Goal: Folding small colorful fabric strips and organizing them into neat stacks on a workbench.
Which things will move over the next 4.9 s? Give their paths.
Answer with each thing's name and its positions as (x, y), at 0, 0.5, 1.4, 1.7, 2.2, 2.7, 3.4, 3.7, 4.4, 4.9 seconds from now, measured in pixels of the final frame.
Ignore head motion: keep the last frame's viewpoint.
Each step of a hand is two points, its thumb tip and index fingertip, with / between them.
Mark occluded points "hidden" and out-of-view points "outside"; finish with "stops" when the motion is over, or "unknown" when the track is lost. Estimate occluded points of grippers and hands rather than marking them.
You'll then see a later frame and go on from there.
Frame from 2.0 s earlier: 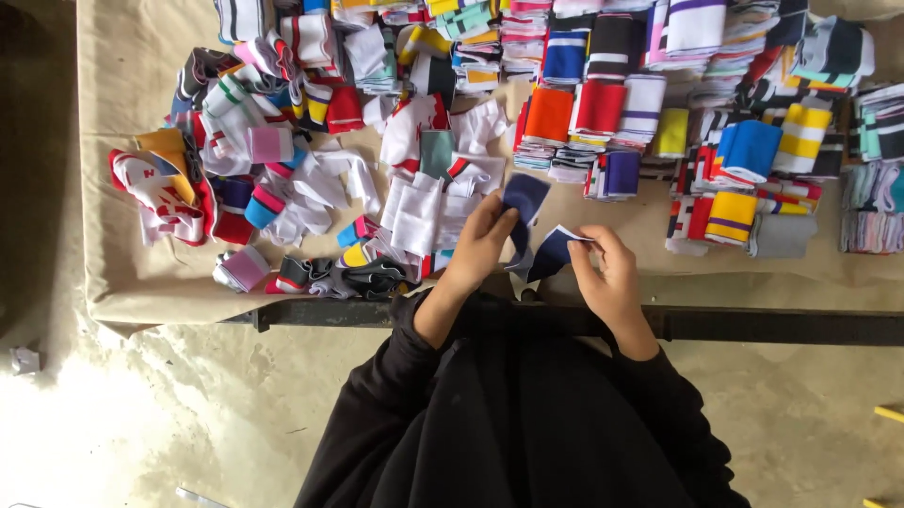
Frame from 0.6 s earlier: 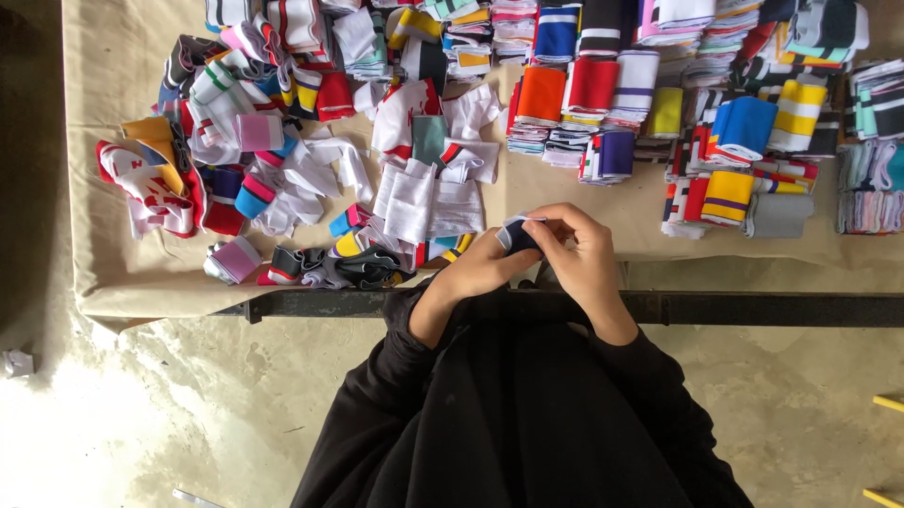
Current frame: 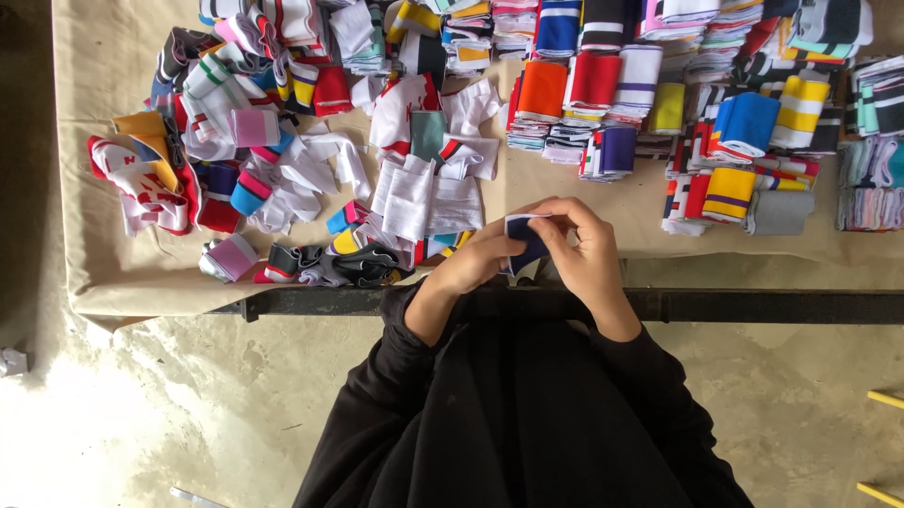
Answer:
navy blue fabric strip: (525, 243) (524, 236) (518, 243) (517, 237) (542, 230) (530, 215) (538, 220) (536, 217) stops
left hand: (525, 245)/(544, 200) (506, 249)/(538, 188) (509, 233)/(537, 190) (516, 234)/(515, 166) (543, 223)/(548, 203) (525, 191)/(536, 184) (510, 191)/(536, 194) (542, 194)/(520, 189) (512, 203)/(520, 177) (522, 201)/(521, 206)
right hand: (528, 214)/(529, 210) (534, 228)/(538, 220) (521, 220)/(519, 211) (530, 213)/(530, 208) (552, 183)/(555, 188) (535, 218)/(531, 202) (554, 203)/(554, 199) (553, 199)/(542, 199) (544, 197)/(527, 179) (541, 181)/(523, 166)

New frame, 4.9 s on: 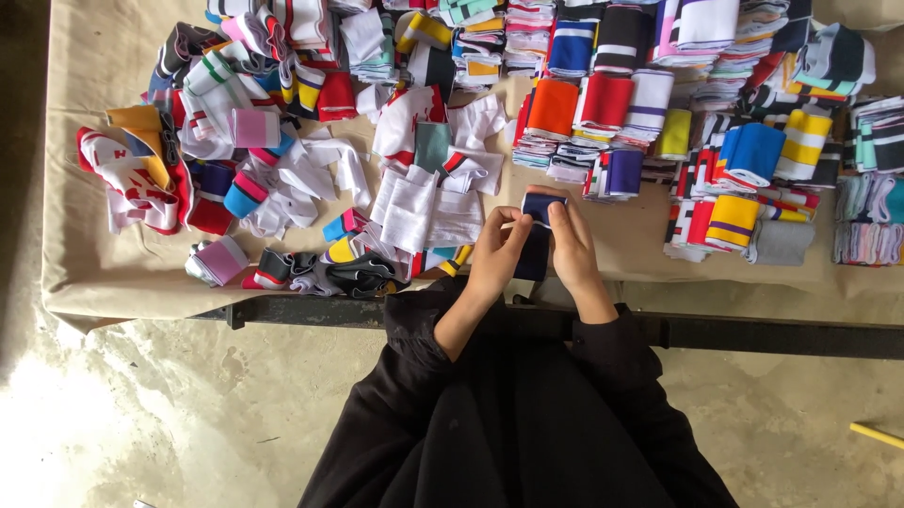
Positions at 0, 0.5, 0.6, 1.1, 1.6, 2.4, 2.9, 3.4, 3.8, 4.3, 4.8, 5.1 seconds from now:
left hand: (527, 218)/(525, 224) (531, 219)/(526, 223) (529, 221)/(525, 223) (524, 225)/(528, 229) (523, 219)/(526, 222) (526, 214)/(531, 223) (521, 218)/(527, 226) (531, 223)/(534, 210) (513, 213)/(527, 201) (524, 221)/(520, 194) (524, 223)/(519, 191) (506, 212)/(519, 202)
right hand: (550, 200)/(531, 184) (543, 215)/(537, 212) (543, 217)/(539, 216) (553, 222)/(527, 214) (559, 228)/(554, 194) (551, 212)/(530, 220) (533, 229)/(545, 186) (546, 220)/(539, 205) (554, 217)/(533, 212) (540, 229)/(551, 183) (533, 225)/(535, 216) (544, 216)/(539, 210)

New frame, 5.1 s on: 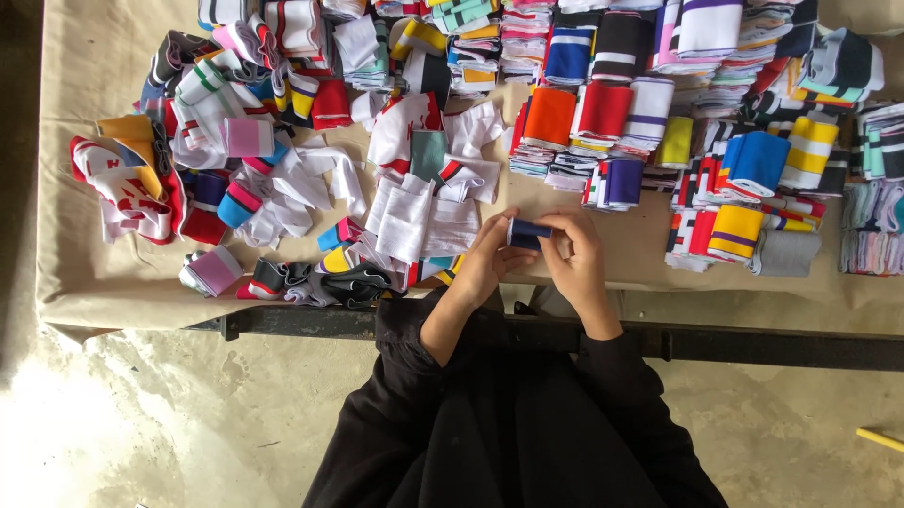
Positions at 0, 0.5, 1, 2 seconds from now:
navy blue fabric strip: (527, 234) (519, 228) (529, 237) (602, 105)
left hand: (502, 221)/(515, 211) (518, 233)/(505, 201) (525, 236)/(517, 207) (493, 229)/(501, 206)
right hand: (540, 226)/(536, 220) (537, 242)/(543, 209) (537, 238)/(540, 224) (613, 124)/(634, 115)

